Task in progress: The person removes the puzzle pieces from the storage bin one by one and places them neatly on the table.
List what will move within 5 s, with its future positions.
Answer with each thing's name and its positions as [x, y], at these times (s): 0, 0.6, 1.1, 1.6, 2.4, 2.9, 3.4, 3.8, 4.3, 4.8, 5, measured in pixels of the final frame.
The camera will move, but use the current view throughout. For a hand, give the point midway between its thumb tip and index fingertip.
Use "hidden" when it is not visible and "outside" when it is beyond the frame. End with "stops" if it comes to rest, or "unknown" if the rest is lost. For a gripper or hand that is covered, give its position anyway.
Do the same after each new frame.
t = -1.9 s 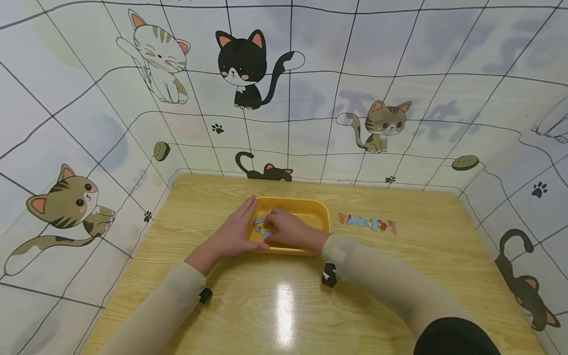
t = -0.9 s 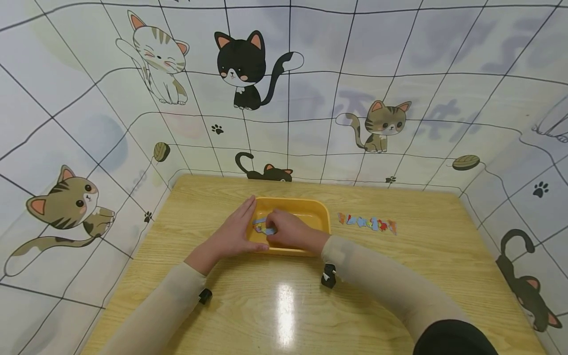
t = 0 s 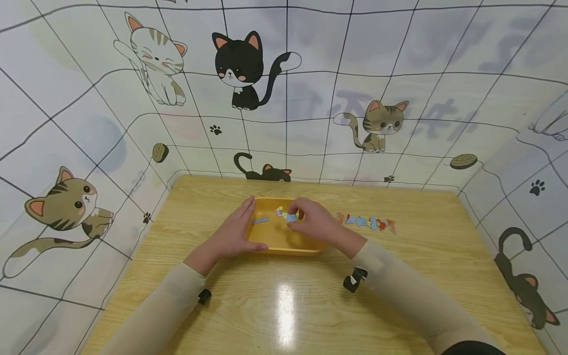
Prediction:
light blue and yellow puzzle piece: [288, 215] [310, 210] [341, 209] [370, 212] [396, 218] [404, 221] [405, 224] stops
right hand: [292, 220] [315, 217] [345, 214] [374, 217] [399, 222] [408, 225] [409, 229] stops

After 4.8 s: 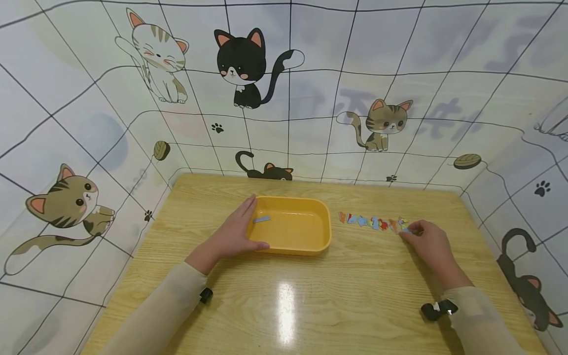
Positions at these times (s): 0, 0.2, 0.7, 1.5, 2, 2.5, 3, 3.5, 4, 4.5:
right hand: [409, 231] [410, 230] [395, 216] [324, 207] [296, 209] [273, 216] [270, 220] [267, 224] [268, 226] [272, 227]

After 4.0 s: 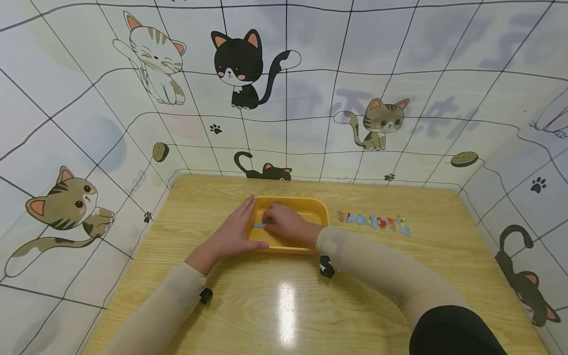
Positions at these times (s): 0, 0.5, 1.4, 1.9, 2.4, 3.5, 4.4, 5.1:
narrow light blue puzzle strip: [260, 225] [263, 225] [278, 211] [299, 202] [311, 225] [310, 224] [304, 220] [303, 223]
right hand: [267, 226] [271, 226] [286, 214] [305, 207] [319, 210] [313, 226] [306, 223] [307, 224]

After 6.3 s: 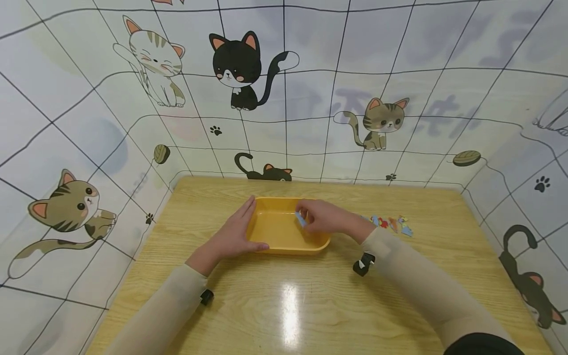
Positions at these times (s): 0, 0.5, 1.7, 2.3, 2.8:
narrow light blue puzzle strip: [301, 219] [316, 210] [389, 211] [416, 220] [417, 224]
right hand: [303, 220] [319, 212] [390, 213] [419, 221] [422, 227]

